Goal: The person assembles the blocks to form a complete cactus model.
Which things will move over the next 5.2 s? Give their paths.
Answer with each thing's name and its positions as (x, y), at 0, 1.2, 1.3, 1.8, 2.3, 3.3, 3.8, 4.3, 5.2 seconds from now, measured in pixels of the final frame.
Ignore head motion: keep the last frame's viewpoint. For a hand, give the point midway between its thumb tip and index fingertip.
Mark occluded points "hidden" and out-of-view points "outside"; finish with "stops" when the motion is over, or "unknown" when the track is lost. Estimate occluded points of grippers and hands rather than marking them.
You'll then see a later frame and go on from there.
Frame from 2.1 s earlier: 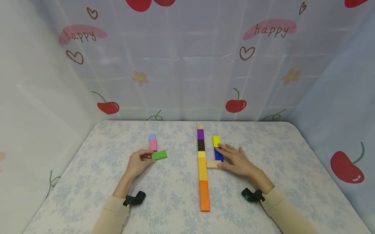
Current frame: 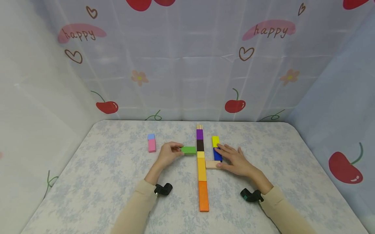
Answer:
left hand: (185, 150) (186, 152) (186, 152) (186, 151) (174, 139) (152, 140) (153, 143) stops

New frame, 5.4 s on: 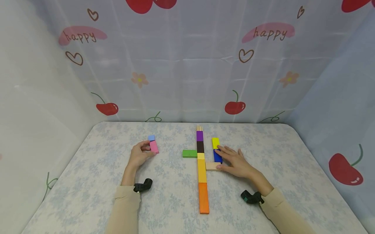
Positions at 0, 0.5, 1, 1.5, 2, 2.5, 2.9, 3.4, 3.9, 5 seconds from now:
pink rectangular block: (154, 147) (158, 145) (170, 137) (182, 140) (183, 143) stops
left hand: (153, 147) (158, 145) (170, 137) (182, 139) (184, 142) (184, 143) (184, 143) (184, 142) (184, 142) (165, 132)

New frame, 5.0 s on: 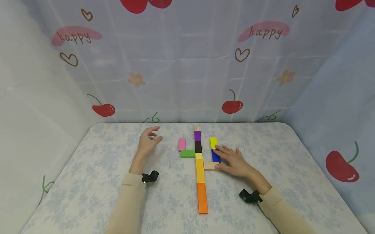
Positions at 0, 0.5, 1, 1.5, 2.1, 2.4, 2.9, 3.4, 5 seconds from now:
small light blue block: (149, 139) (149, 139) (149, 139) (149, 139) (150, 139) (150, 138) (150, 138) (159, 133) (182, 135)
left hand: (163, 132) (148, 135) (149, 137) (149, 138) (148, 138) (149, 138) (149, 138) (159, 132) (182, 134)

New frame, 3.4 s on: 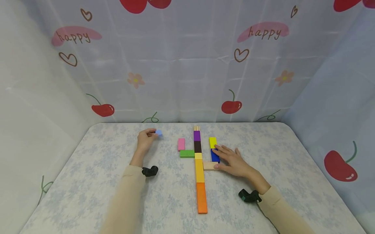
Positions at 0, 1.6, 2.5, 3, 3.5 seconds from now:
small light blue block: (159, 133) (181, 135) stops
left hand: (159, 132) (181, 134) stops

